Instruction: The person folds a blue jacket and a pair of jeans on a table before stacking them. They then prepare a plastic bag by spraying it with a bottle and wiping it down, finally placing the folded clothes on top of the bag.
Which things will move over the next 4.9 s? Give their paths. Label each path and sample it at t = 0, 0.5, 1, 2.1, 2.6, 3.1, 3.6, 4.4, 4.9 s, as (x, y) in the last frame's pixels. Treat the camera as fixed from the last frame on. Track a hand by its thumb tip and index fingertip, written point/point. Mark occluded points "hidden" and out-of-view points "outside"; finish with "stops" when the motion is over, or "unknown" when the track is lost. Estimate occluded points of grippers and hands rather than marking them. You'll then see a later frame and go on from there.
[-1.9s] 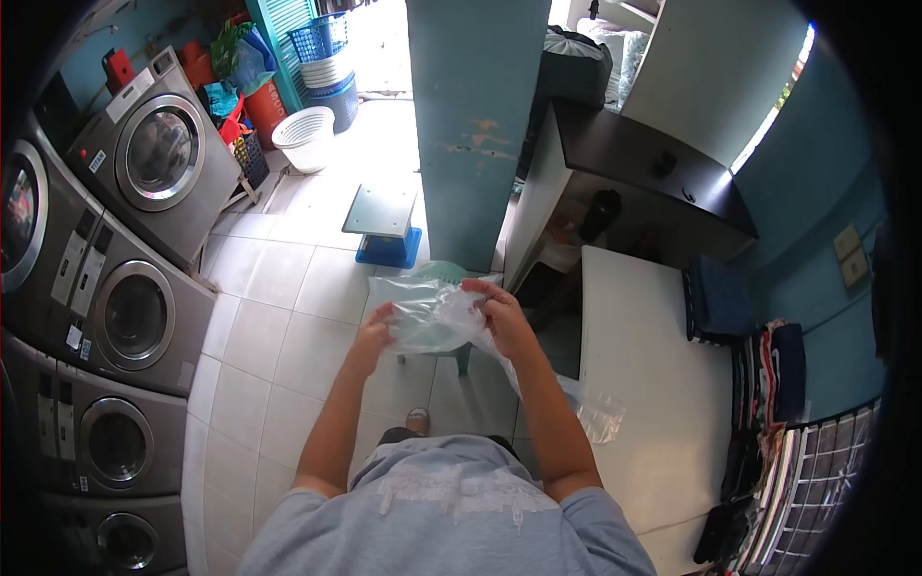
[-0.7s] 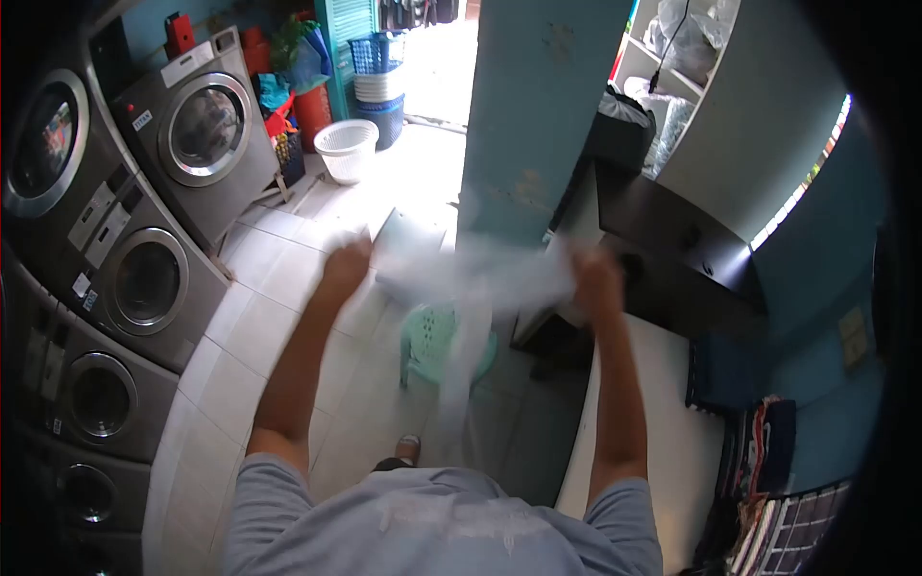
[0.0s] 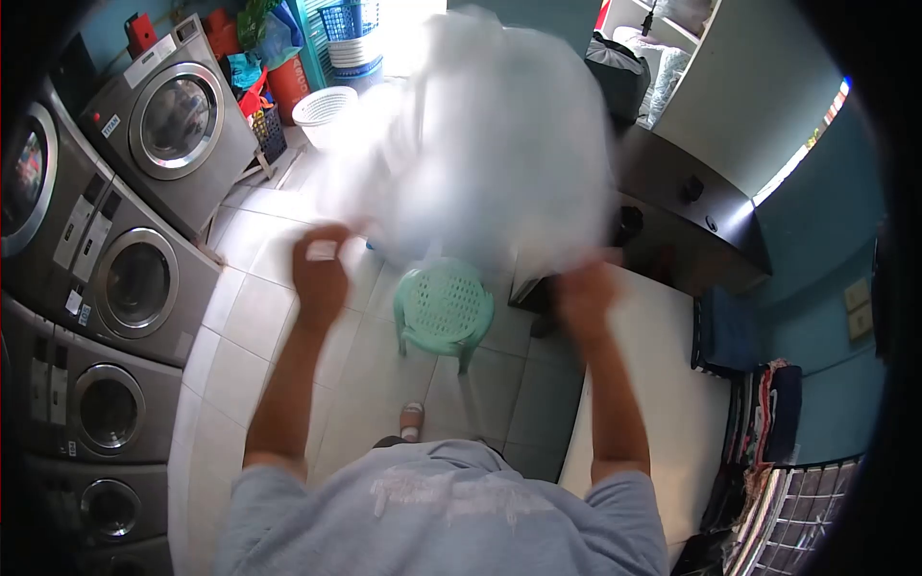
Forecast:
clear plastic bag: (483, 151) (474, 255) (470, 300) (523, 329) (517, 334) (571, 283) (539, 293) (538, 292) (535, 303)
left hand: (347, 257)/(353, 249) (335, 193)/(346, 182) (343, 268)/(345, 251) (507, 338)/(512, 336) (395, 253)/(399, 256) (424, 227)/(466, 222) (517, 280)/(521, 277) (474, 265)/(486, 258) (452, 242)/(461, 242)
right hand: (557, 276)/(555, 264) (580, 227)/(581, 222) (594, 268)/(567, 275) (561, 360)/(547, 350) (648, 352)/(637, 349) (642, 322)/(629, 289) (600, 314)/(593, 303) (627, 321)/(613, 307) (618, 314)/(618, 308)

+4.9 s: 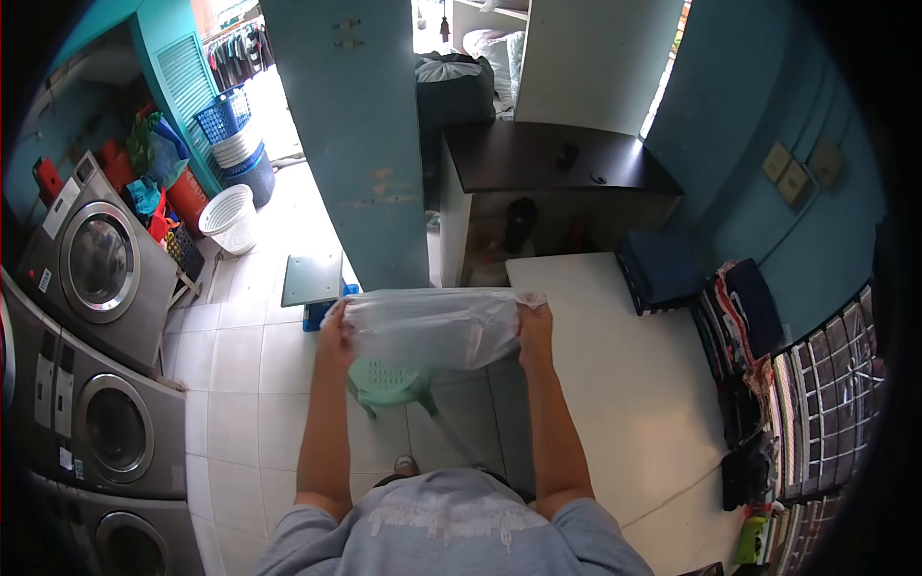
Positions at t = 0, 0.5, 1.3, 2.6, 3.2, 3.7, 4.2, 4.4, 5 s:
clear plastic bag: (435, 327) (421, 328) (502, 372) (584, 428) (524, 414) (448, 403) (460, 398) (430, 385) (326, 404)
left hand: (343, 303)/(352, 300) (276, 302)/(290, 295) (531, 427)/(540, 421) (526, 387)/(520, 387) (422, 376)/(423, 378) (339, 381)/(333, 371) (400, 353)/(392, 353) (340, 322)/(335, 334) (217, 377)/(221, 367)
right hand: (520, 304)/(517, 298) (548, 295)/(543, 305) (720, 415)/(715, 412) (552, 388)/(549, 389) (512, 380)/(507, 385) (522, 335)/(518, 343) (494, 341)/(495, 324) (524, 297)/(527, 290) (378, 343)/(379, 317)

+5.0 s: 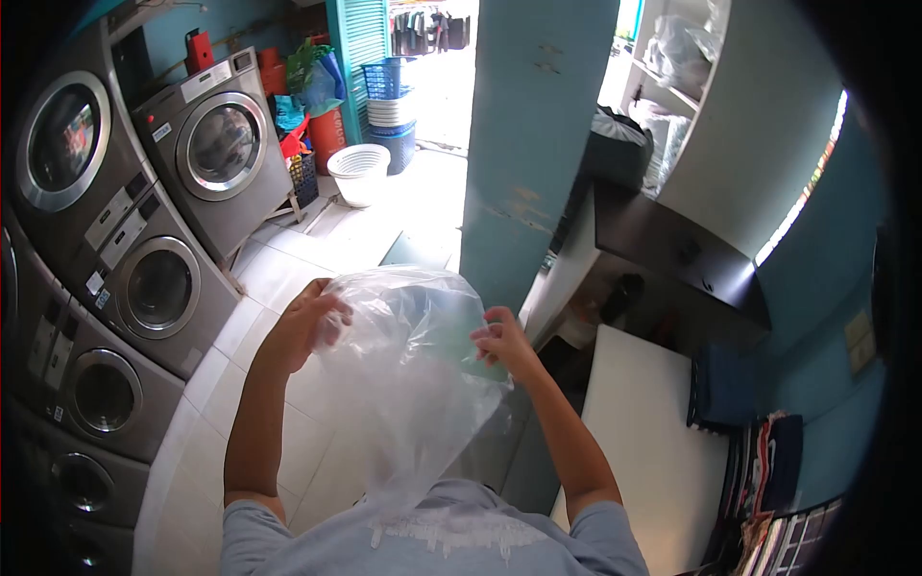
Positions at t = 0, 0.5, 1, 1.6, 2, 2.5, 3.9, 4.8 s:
clear plastic bag: (411, 367) (341, 295) (328, 192) (319, 243) (324, 255) (338, 204) outside outside
left hand: (331, 292)/(336, 286) (271, 297)/(269, 270) (249, 212)/(240, 185) (225, 231)/(227, 222) (270, 342)/(270, 339) (246, 216)/(252, 173) (698, 526)/(725, 545) (635, 552)/(637, 567)
right hand: (478, 339)/(488, 317) (433, 263)/(435, 256) (410, 132)/(418, 133) (417, 179)/(416, 179) (431, 329)/(420, 319) (473, 182)/(464, 167) unknown

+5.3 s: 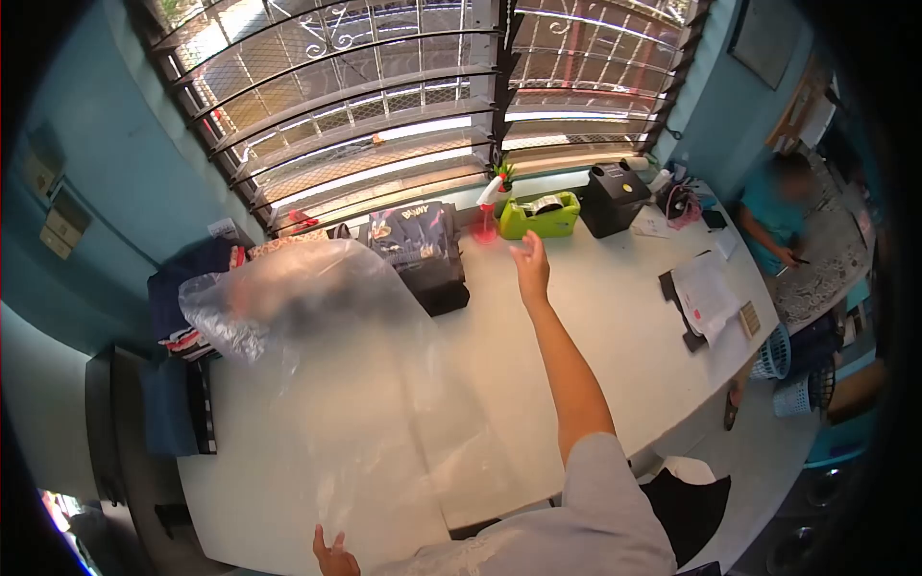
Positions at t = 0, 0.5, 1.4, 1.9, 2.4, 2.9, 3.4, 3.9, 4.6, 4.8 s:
clear plastic bag: (353, 374) (346, 389) (357, 423) (308, 459) (293, 452) (307, 444) (329, 420) (267, 481) (239, 498) (268, 492)
pink spray bottle: (487, 215) (484, 212) (503, 426) outside (358, 565) (389, 549) (395, 566) (341, 564) (359, 527) (357, 524)
left hand: (345, 547)/(329, 527) (342, 555)/(329, 538) (348, 548)/(362, 533) (321, 527)/(320, 526) (321, 533)/(318, 523) (343, 539)/(351, 537) (367, 529)/(367, 525) (308, 520)/(305, 514) (268, 536)/(262, 536) outside
right hand: (510, 250)/(528, 235) (474, 206)/(493, 200) (504, 421)/(513, 356) outside/(387, 552) (357, 556)/(349, 543) (390, 537)/(398, 522) (407, 554)/(415, 531) (337, 549)/(327, 542) (348, 501)/(348, 481) (344, 508)/(342, 486)

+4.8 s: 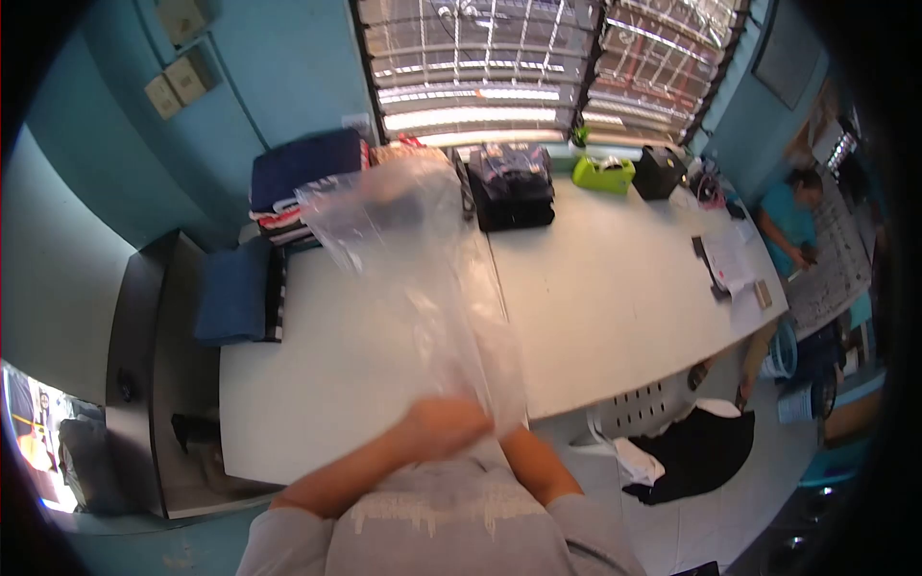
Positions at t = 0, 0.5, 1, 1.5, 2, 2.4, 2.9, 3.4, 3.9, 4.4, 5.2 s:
clear plastic bag: (432, 288) (414, 297) (412, 308) (417, 316) (416, 310) (410, 316) (411, 321) (411, 343) (416, 348) (404, 353) (404, 353)
pink spray bottle: (462, 386) (461, 376) (456, 363) (481, 348) (473, 347) (454, 349) (438, 348) (475, 401) (533, 449) (646, 229) (632, 188)
left hand: (468, 424)/(472, 422) (435, 483)/(433, 477) (436, 489)/(444, 482) (434, 489)/(436, 474) (480, 358)/(474, 341) (506, 387)/(511, 377) (508, 430)/(520, 420) (486, 388)/(487, 357) (423, 348)/(423, 331) (349, 374)/(343, 371) (351, 444)/(368, 436)
right hand: (450, 369)/(453, 345) (444, 369)/(442, 345) (445, 347)/(448, 337) (476, 327)/(482, 317) (476, 344)/(477, 322) (449, 352)/(452, 326) (431, 349)/(433, 327) (454, 361)/(458, 344) (518, 420)/(524, 412) (652, 221)/(655, 218) (635, 192)/(645, 189)

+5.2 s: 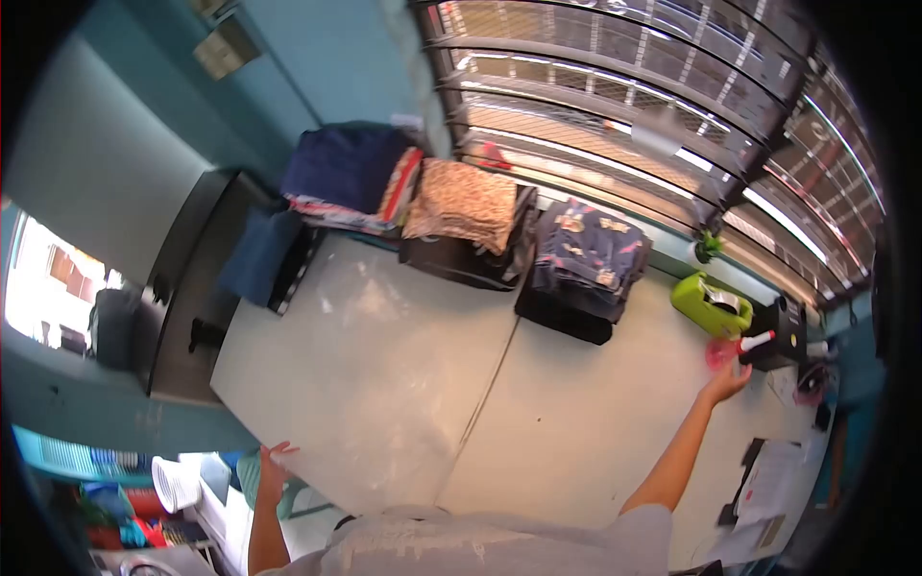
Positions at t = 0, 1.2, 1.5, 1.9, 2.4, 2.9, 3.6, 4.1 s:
clear plastic bag: (382, 382) (382, 370) (380, 365) (311, 376) (194, 373) (264, 359) (273, 373) (311, 408)
stack of folded blue jeans: (268, 258) (268, 258) (268, 258) (268, 258) (268, 258) (268, 254) (286, 286) (389, 373)
left hand: (262, 446)/(288, 444) (276, 448)/(278, 439) (257, 430)/(256, 427) (189, 393)/(193, 393) (100, 339)/(100, 330) (203, 276)/(209, 263) (246, 274)/(256, 270) (319, 373)/(344, 357)
right hand: (730, 357)/(744, 359) (375, 504)/(388, 498) (389, 498)/(397, 494) (383, 472)/(393, 465) (278, 326)/(318, 320) (267, 279)/(302, 286) (264, 314)/(296, 330) (398, 424)/(415, 424)

